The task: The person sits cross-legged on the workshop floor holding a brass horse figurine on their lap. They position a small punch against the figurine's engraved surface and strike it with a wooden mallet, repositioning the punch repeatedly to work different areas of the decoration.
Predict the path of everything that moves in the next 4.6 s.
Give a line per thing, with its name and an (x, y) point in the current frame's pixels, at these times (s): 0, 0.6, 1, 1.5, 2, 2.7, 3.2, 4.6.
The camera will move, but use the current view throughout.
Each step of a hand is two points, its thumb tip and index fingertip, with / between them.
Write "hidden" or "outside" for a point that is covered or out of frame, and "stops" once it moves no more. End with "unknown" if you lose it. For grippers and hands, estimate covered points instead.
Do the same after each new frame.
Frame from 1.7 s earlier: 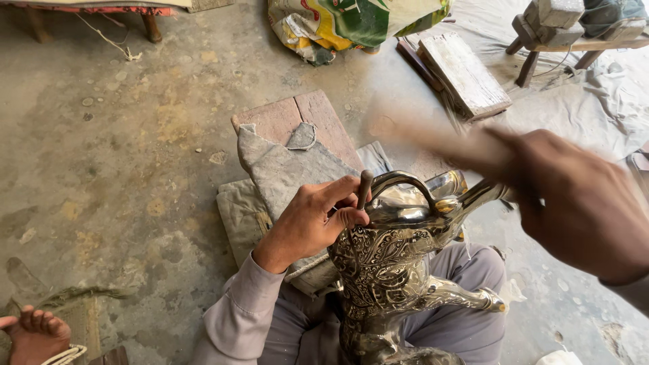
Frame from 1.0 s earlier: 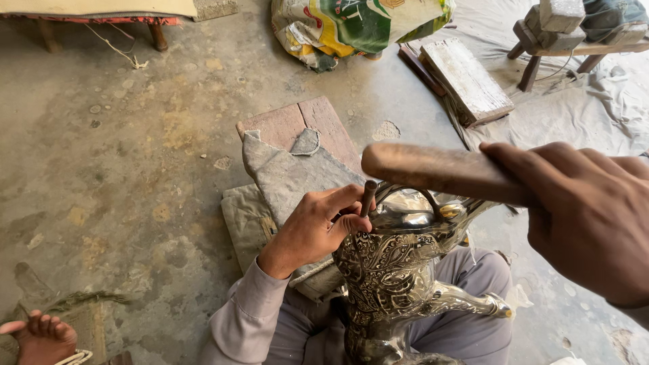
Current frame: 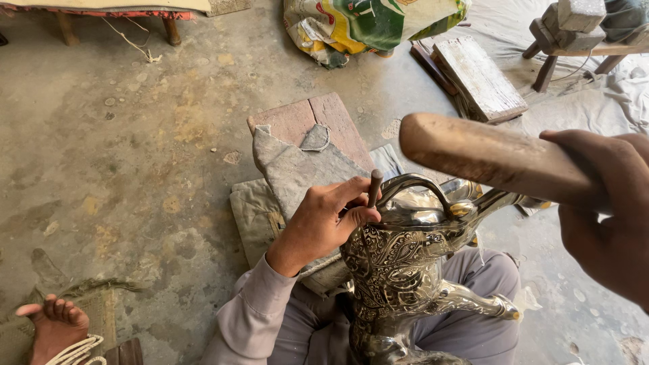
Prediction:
wooden mallet: (537, 170) (497, 174) (515, 153) (498, 160) (492, 173) (598, 235) (535, 306) (527, 318)
small metal punch: (373, 192) (383, 192) (383, 191) (384, 193) (381, 198) (319, 234) outside (353, 359)
left hand: (384, 216)/(375, 196) (392, 216)/(381, 190) (391, 216)/(379, 190) (391, 215)/(381, 190) (389, 220)/(377, 199) (333, 247)/(327, 240) outside outside/(359, 350)
right hand: (562, 191)/(561, 137) (525, 203)/(526, 150) (518, 200)/(526, 148) (517, 201)/(515, 151) (524, 195)/(514, 149) (547, 265)/(566, 247) (513, 321)/(524, 311) (505, 329)/(509, 318)

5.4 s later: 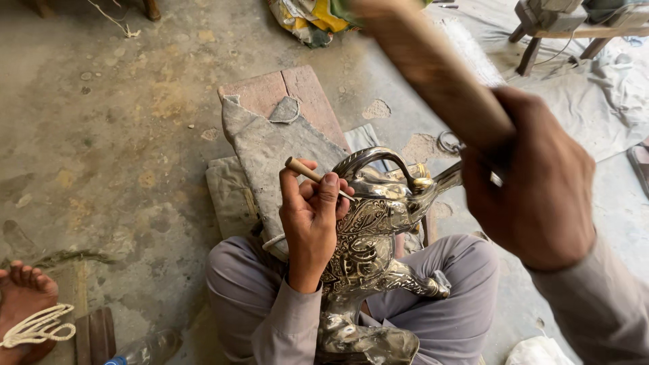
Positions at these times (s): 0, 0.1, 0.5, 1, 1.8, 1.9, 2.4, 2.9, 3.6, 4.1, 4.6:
wooden mallet: (467, 101) (409, 97) (336, 83) (401, 77) (399, 55) (363, 64) (365, 56) (370, 61) (367, 46) (353, 37) (410, 57)
small metal punch: (315, 176) (316, 174) (316, 174) (318, 170) (317, 171) (316, 171) (315, 169) (303, 168) (312, 157) (312, 160) (329, 163)
left hand: (332, 175)/(319, 167) (332, 174)/(321, 170) (333, 170)/(323, 170) (332, 167)/(323, 165) (333, 169)/(325, 165) (332, 169)/(324, 164) (332, 169)/(324, 161) (323, 165)/(315, 158) (328, 158)/(324, 156) (330, 159)/(322, 161) (344, 167)/(340, 157)
right hand: (468, 145)/(488, 93) (453, 102)/(443, 54) (361, 88)/(363, 61) (384, 60)/(385, 50) (376, 43)/(375, 44) (369, 51)/(378, 49) (392, 39)/(365, 31) (403, 46)/(373, 29) (378, 40)/(369, 41) (378, 36)/(369, 34) (447, 47)/(405, 12)

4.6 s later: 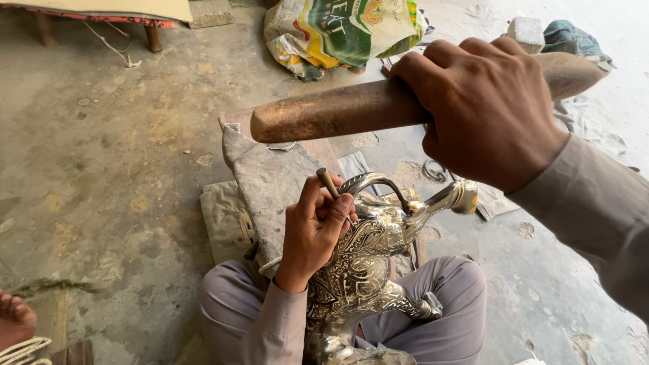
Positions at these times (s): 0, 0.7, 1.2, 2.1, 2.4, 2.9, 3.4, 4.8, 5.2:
wooden mallet: (406, 103) (388, 111) (407, 122) (400, 114) (431, 143) (414, 109) (398, 108) (395, 123) (383, 116)
small metal punch: (333, 191) (333, 190) (335, 189) (333, 190) (333, 192) (321, 180) (324, 181) (327, 200) (327, 198)
left hand: (347, 195)/(342, 185) (348, 193)/(344, 185) (349, 195)/(345, 184) (348, 198)/(346, 182) (347, 198)/(345, 180) (334, 184)/(331, 176) (338, 186)/(335, 182) (343, 204)/(337, 200) (341, 202)/(338, 197)
right hand: (435, 97)/(401, 69) (433, 126)/(405, 102) (434, 127)/(413, 115) (444, 140)/(420, 119) (450, 139)/(425, 122) (449, 118)/(421, 92) (409, 99)/(392, 102) (425, 126)/(395, 86) (422, 133)/(402, 119)

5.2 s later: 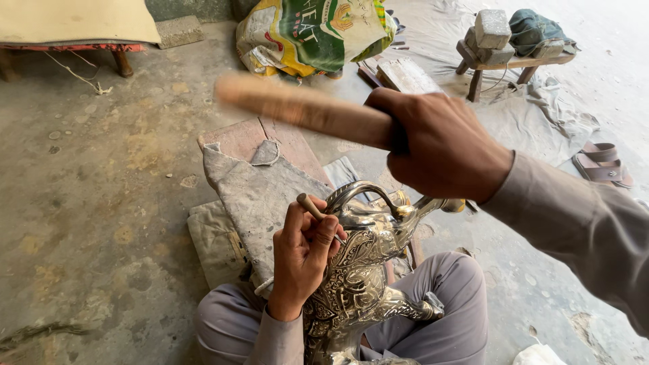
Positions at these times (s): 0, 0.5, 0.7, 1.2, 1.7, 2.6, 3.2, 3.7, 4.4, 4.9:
wooden mallet: (365, 125) (365, 130) (373, 138) (436, 194) (512, 253) (496, 234) (501, 231) (481, 242) (490, 255) (492, 313)
small metal punch: (317, 213) (319, 214) (319, 216) (283, 210) (375, 197) (388, 214) (379, 216) (393, 211) (400, 209) (270, 278)
left hand: (332, 216)/(329, 210) (332, 219)/(329, 208) (333, 220)/(330, 208) (304, 213)/(300, 201) (378, 223)/(381, 191) (379, 229)/(394, 208) (369, 231)/(376, 212) (379, 227)/(395, 207) (389, 222)/(404, 198) (288, 286)/(275, 269)
right hand: (405, 138)/(384, 126) (415, 141)/(395, 135) (412, 138)/(394, 131) (464, 206)/(460, 180) (498, 292)/(516, 270) (503, 266)/(513, 224) (508, 275)/(512, 229) (503, 274)/(509, 226) (506, 283)/(504, 243) (474, 329)/(479, 322)

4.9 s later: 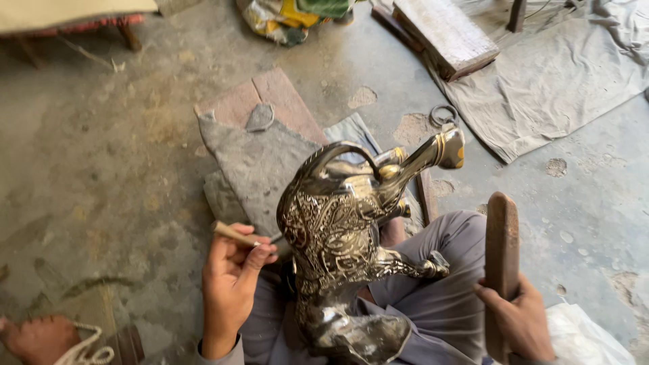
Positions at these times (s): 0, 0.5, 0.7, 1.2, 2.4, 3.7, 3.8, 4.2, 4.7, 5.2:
wooden mallet: (500, 272) (491, 279) (488, 287) (457, 266) (505, 269) (481, 286) (467, 282) (508, 280) (468, 289) (458, 249)
small metal punch: (246, 239) (268, 302) (292, 285) (339, 271) (355, 269) (356, 272) (359, 273) (364, 270) (360, 269) (327, 254)
left hand: (263, 246)/(252, 231) (282, 308)/(272, 292) (303, 294)/(294, 277) (347, 281)/(342, 256) (352, 279)/(355, 262) (348, 284)/(363, 264) (348, 281)/(364, 261) (345, 279)/(368, 258) (342, 275)/(357, 256) (339, 264)/(327, 245)
right hand: (478, 288)/(487, 280) (469, 294)/(475, 285) (466, 300)/(476, 291) (460, 279)/(469, 254) (470, 288)/(485, 259) (469, 296)/(478, 269) (478, 295)/(475, 271) (473, 297)/(492, 268) (476, 301)/(483, 271) (475, 266)/(471, 228)

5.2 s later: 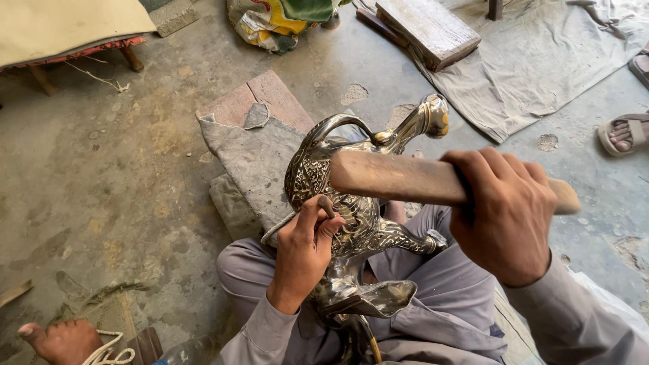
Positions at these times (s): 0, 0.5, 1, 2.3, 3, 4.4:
wooden mallet: (444, 184) (450, 192) (448, 190) (460, 208) (449, 273) (474, 155)
small metal punch: (330, 209) (336, 216) (331, 200) (347, 214) (385, 237) (336, 187)
left hand: (341, 217)/(328, 201) (347, 221)/(337, 203) (342, 209)/(330, 189) (340, 220)/(356, 195) (356, 230)/(384, 231) (348, 203)/(338, 179)
right hand: (461, 198)/(452, 161) (456, 193)/(441, 168) (466, 208)/(463, 172) (463, 214)/(462, 182) (451, 279)/(463, 257) (475, 169)/(486, 133)

